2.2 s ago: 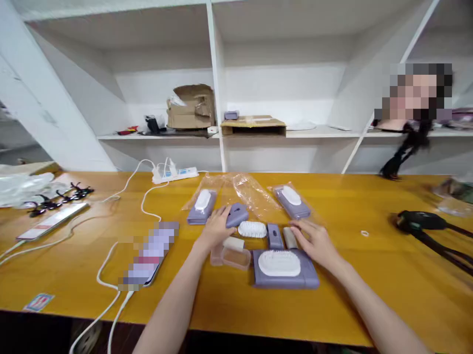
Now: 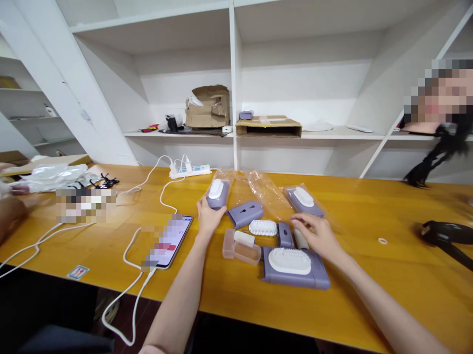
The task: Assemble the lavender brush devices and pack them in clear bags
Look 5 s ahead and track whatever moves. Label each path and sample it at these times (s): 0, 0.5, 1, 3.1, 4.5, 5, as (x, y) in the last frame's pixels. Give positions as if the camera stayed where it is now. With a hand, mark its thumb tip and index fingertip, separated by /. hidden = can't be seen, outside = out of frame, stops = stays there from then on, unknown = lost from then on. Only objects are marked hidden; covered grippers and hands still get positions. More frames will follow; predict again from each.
lavender brush device with white bristles: (218, 194) (223, 190) (232, 185) (233, 204) (319, 206) (313, 214)
clear plastic bag: (220, 188) (224, 182) (234, 172) (225, 202) hidden (221, 183)
clear plastic cap: hidden hidden hidden hidden (287, 178) (281, 191)
small white lint roller: hidden hidden hidden hidden (289, 180) (282, 193)
left hand: (224, 206)/(208, 194) (232, 205)/(214, 189) (234, 205)/(223, 187) (215, 191)/(222, 187) unknown

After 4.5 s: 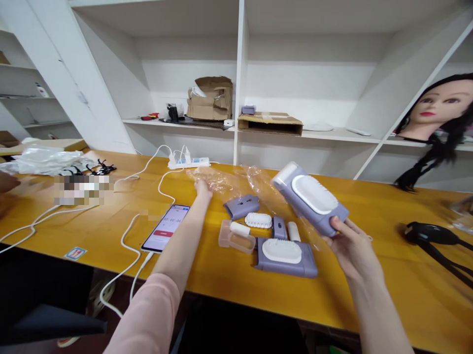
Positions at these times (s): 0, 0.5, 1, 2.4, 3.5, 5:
lavender brush device with white bristles: (313, 202) (305, 210) (284, 203) (236, 202) (233, 201) (238, 196)
clear plastic cap: (285, 174) (278, 187) (259, 183) (212, 179) (208, 180) (218, 170)
small white lint roller: (287, 176) (279, 189) (261, 185) hidden (210, 182) hidden
right hand: (327, 217)/(328, 210) (323, 225)/(322, 216) (303, 213)/(302, 206) (249, 224)/(255, 212) (244, 231)/(246, 217) (251, 221)/(255, 216)

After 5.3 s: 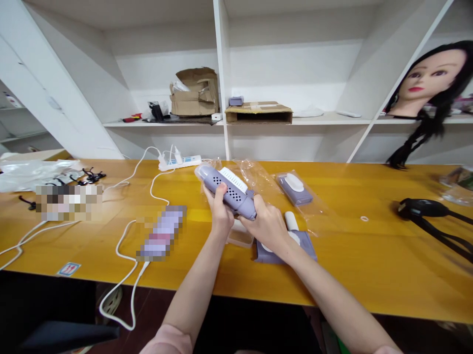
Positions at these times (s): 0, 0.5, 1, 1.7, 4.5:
clear plastic cap: (200, 172) (196, 174) (204, 178) (202, 174) (297, 186)
left hand: (223, 183)/(212, 176) (214, 183)/(219, 180) (236, 188)/(242, 188) (232, 188)/(236, 185) unknown
right hand: (246, 215)/(250, 206) (243, 213)/(250, 200) (253, 207)/(255, 206) (251, 216)/(249, 211) (301, 178)/(292, 184)

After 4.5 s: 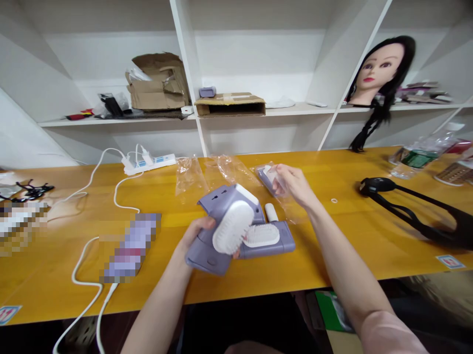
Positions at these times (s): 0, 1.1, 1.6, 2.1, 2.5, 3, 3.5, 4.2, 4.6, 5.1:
lavender brush device with white bristles: hidden (210, 213) (218, 228) (228, 237) (209, 252) (206, 265) (208, 258) (208, 267) (214, 263) (211, 234)
clear plastic cap: (272, 177) (260, 196) stops
small white lint roller: hidden (221, 180) (239, 192) (246, 193) (226, 208) (216, 215) (223, 217) (226, 225) (233, 218) (264, 181)
right hand: (275, 169)/(268, 176) (281, 248)/(274, 254) unknown

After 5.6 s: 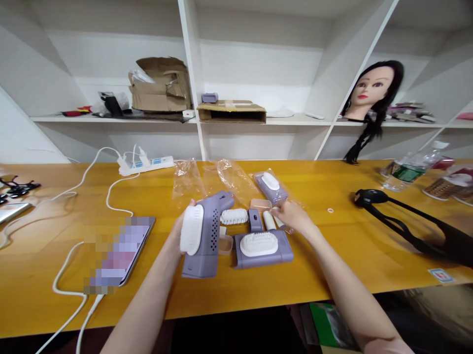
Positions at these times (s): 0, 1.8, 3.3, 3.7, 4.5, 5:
lavender brush device with white bristles: (205, 236) (214, 198) (214, 202) (213, 197) (210, 202) (206, 197)
right hand: (272, 209)/(277, 212) (221, 218)/(233, 211) (215, 237)/(216, 227) (220, 225)/(227, 215) (216, 240)/(214, 223) (219, 223)/(225, 212)

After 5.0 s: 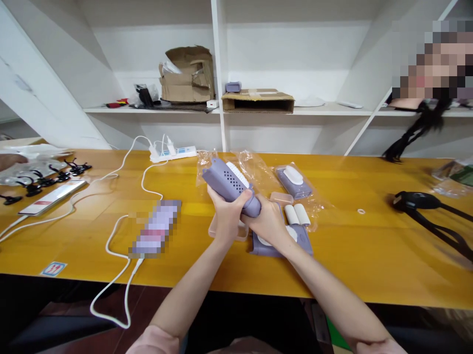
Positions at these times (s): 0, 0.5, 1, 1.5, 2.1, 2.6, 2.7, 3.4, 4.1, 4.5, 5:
lavender brush device with white bristles: (231, 187) (234, 190) (237, 182) (237, 183) (237, 184) (243, 183) (249, 180) (243, 193) (242, 187) (241, 184) (237, 181)
left hand: (247, 188)/(215, 176) (236, 184)/(234, 181) (252, 182)/(224, 171) (254, 185)/(235, 173) (250, 185)/(238, 176) (252, 183)/(240, 175) (246, 181)/(245, 176) (227, 176)/(219, 158) (226, 176)/(226, 164) (242, 183)/(249, 183) (239, 182)/(243, 181)
right hand: (242, 213)/(248, 203) (243, 214)/(246, 205) (245, 208)/(252, 197) (252, 205)/(254, 198) (252, 206)/(253, 197) (251, 205)/(256, 196) (251, 206)/(256, 199) (253, 215)/(249, 210) (250, 213)/(252, 194) (245, 211)/(248, 193) (241, 208)/(243, 194)

